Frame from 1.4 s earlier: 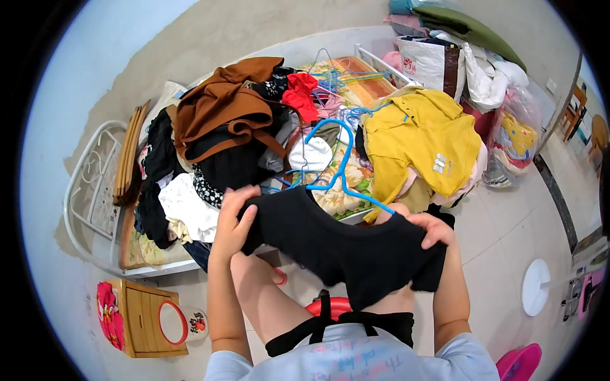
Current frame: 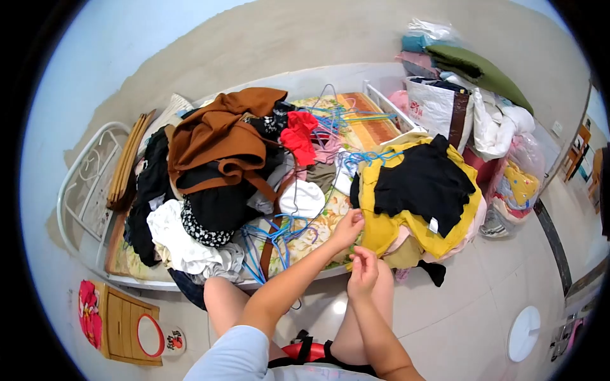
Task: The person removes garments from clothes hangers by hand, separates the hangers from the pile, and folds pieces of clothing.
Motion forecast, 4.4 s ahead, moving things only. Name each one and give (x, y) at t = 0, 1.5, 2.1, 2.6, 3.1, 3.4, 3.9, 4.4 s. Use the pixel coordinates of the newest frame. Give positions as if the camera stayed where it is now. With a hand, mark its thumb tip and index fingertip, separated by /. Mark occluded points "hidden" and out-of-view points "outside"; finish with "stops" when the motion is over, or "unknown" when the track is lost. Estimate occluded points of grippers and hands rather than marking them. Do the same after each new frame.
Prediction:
brown belted coat: (221, 136) (187, 152) (196, 147) (166, 157) (203, 147) (214, 152) (195, 168) (206, 143)
black and white floral skirt: (217, 208) (194, 218) (173, 218) (197, 219) (209, 235) (290, 227) (290, 233) (348, 256)
left hand: (362, 219)/(358, 209) (166, 221)/(172, 218) (145, 222)/(150, 219) (190, 230)/(188, 217) (205, 181)/(202, 164) (190, 194)/(184, 176) (229, 222)/(228, 202) (199, 189)/(196, 181)
right hand: (357, 257)/(357, 249) (237, 188)/(237, 161) (232, 154)/(235, 143) (226, 224)/(227, 208) (238, 241)/(238, 225) (372, 254)/(377, 234) (344, 256)/(349, 255) (502, 283)/(492, 295)

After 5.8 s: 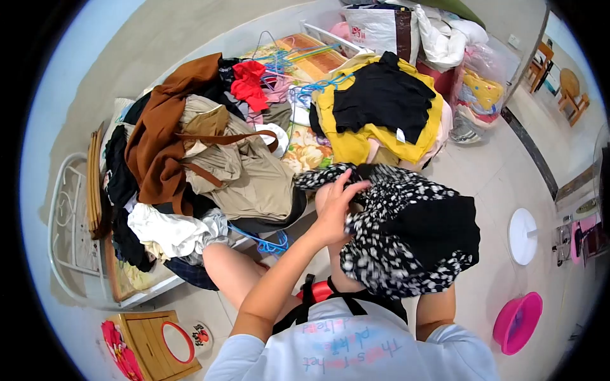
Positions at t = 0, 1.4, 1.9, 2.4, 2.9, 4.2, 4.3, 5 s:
black and white floral skirt: (405, 229) (281, 240) (295, 218) (298, 216) (304, 210) (300, 248) (295, 249) (283, 258)
left hand: (363, 219)/(364, 185) (232, 284)/(240, 282) (307, 233)/(302, 231) (298, 222)/(298, 232) (335, 241)/(335, 234) (257, 218)/(266, 214) (244, 223)/(257, 230) (217, 235)/(237, 219)
right hand: (457, 201)/(438, 186) (317, 206)/(319, 201) (314, 206)/(327, 202) (319, 205)/(326, 207) (341, 203)/(332, 203) (306, 207)/(298, 206) (303, 194)/(292, 197) (303, 208)/(299, 198)

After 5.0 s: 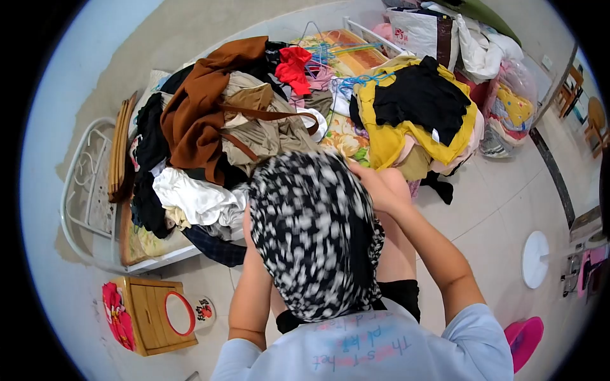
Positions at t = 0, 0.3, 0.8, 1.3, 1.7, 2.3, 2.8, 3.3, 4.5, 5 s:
black and white floral skirt: (315, 233) (339, 202) (364, 187) (360, 200) (374, 218) (346, 216) (339, 226) (322, 235) (350, 227) (339, 225)
left hand: (252, 200)/(274, 188) (297, 194)/(323, 191) (290, 177)/(322, 167) (251, 212)/(262, 199) (276, 260)/(274, 249) (247, 241)/(242, 237) (270, 242)/(273, 259) (283, 273)/(278, 255) (281, 274)/(301, 251) (270, 236)/(282, 228)
right hand: (341, 187)/(338, 177) (363, 213)/(368, 172) (431, 193)/(416, 189) (485, 192)/(461, 160) (505, 156)/(493, 132) (407, 171)/(404, 133) (406, 153)/(397, 155) (340, 213)/(331, 206) (402, 171)/(379, 144) (401, 162)/(381, 139)

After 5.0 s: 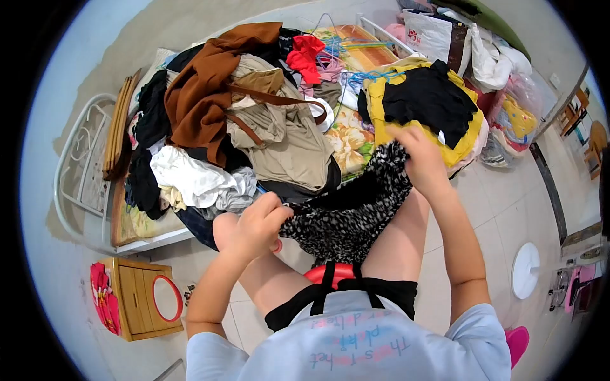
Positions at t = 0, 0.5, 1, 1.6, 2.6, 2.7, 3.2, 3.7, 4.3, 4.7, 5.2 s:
black and white floral skirt: (348, 214) (357, 217) (352, 213) (345, 210) (325, 228) (332, 226) (324, 229) (322, 243) (295, 236) (289, 206) (284, 212)
beige garment with dark hem: (285, 141) (285, 141) (285, 141) (285, 141) (285, 141) (285, 141) (285, 141) (285, 141) (263, 129) (236, 127) (254, 125)
left hand: (273, 222)/(288, 214) (330, 222)/(342, 209) (340, 226)/(333, 167) (316, 205)/(322, 185) (298, 212)/(300, 205) (307, 230)/(302, 223) (298, 212)/(299, 204) (319, 269)/(322, 249) (272, 246)/(273, 234) (254, 181)/(257, 163) (250, 175)/(243, 166)
right hand: (413, 156)/(396, 132) (361, 180)/(352, 170) (368, 191)/(360, 185) (387, 184)/(369, 189) (336, 213)/(325, 208) (341, 208)/(327, 207) (345, 245)/(342, 246) (312, 261)/(322, 269) (295, 129)/(298, 131) (231, 144)/(232, 148) (318, 199)/(317, 200)

